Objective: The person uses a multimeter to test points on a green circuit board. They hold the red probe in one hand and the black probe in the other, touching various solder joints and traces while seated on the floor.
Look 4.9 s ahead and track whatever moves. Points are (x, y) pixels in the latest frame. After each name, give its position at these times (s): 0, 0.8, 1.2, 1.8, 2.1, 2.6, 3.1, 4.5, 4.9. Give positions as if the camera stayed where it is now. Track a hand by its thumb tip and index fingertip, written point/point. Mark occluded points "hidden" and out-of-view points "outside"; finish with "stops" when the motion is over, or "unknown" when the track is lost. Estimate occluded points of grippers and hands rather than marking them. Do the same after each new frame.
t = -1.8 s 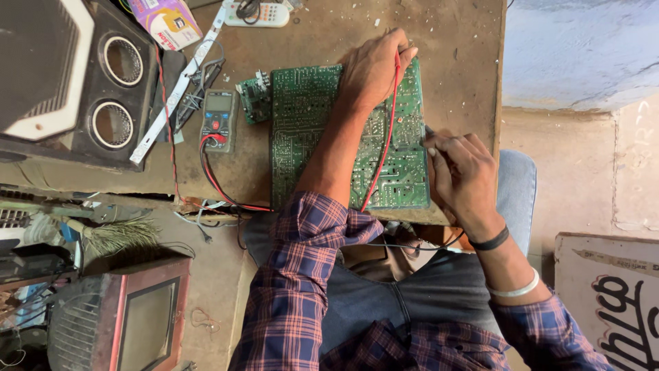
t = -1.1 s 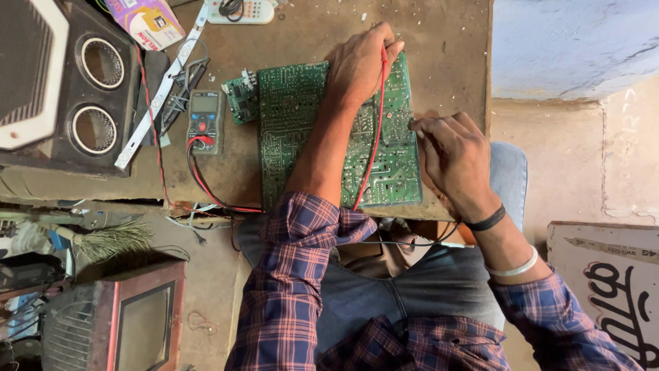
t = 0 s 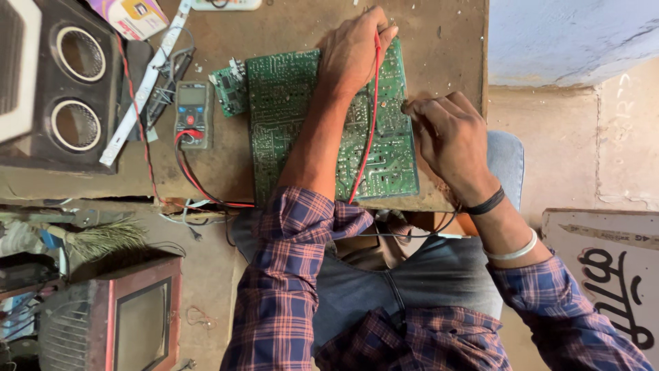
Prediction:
black multimeter test lead: (410, 110) (414, 130) (412, 121) (414, 132) (415, 140) (412, 120) (415, 138) (423, 176) (414, 123)
right hand: (419, 119)/(414, 112) (423, 136)/(417, 129) (422, 130)/(416, 121) (425, 140)/(418, 131) (425, 147)/(419, 140) (421, 130)/(414, 121) (426, 146)/(422, 139) (434, 183)/(425, 174) (423, 131)/(413, 121)

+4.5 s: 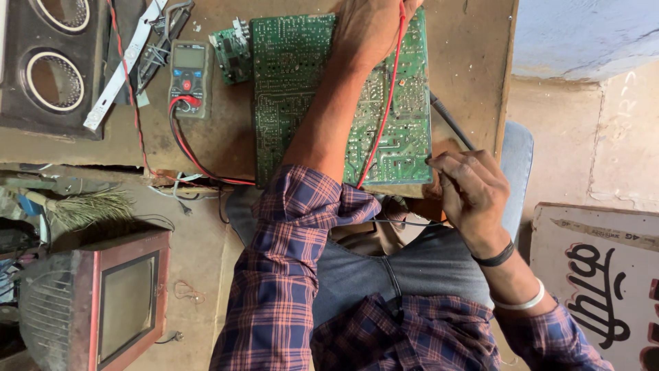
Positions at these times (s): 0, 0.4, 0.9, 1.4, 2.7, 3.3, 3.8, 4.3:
red multimeter probe: (403, 9) (397, 9) (396, 12) (369, 20) (372, 10) (376, 11) (368, 9) (364, 6)
black multimeter test lead: (435, 164) (431, 106) (432, 148) (427, 113) (424, 115) (427, 159) (423, 112) (423, 120)
left hand: outside/(399, 14) outside/(393, 4) outside (397, 9)/(382, 8) (397, 1)/outside (401, 2)/(384, 2) (393, 4)/(379, 4) (391, 3)/(374, 6)
right hand: (445, 172)/(437, 162) (439, 116)/(431, 103) (444, 156)/(437, 149) (426, 134)/(425, 119) (423, 129)/(423, 116) (431, 175)/(423, 158) (421, 127)/(418, 113) (422, 133)/(421, 118)

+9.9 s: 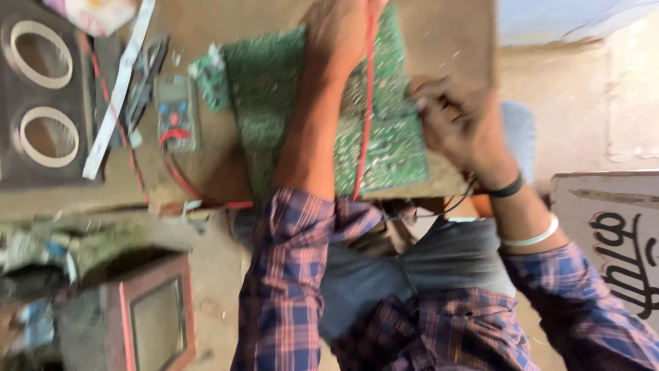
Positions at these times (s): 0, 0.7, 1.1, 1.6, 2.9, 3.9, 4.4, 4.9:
red multimeter probe: (371, 12) (352, 14) (349, 17) (351, 15) (350, 14) outside (409, 30) (408, 31)
black multimeter test lead: (417, 98) (408, 101) (407, 102) (407, 99) (410, 102) (438, 56) (436, 52) (432, 59)
left hand: outside/(369, 3) (375, 2)/(361, 3) (375, 2)/(359, 5) outside/(360, 2) (376, 1)/(360, 5) (419, 19)/(407, 2) (429, 61)/(430, 39) (423, 56)/(420, 43)
right hand: (418, 105)/(418, 99) (413, 112)/(405, 103) (412, 114)/(405, 104) (411, 116)/(403, 105) (412, 115)/(409, 104) (431, 58)/(444, 56) (433, 60)/(438, 50) (433, 66)/(432, 62)

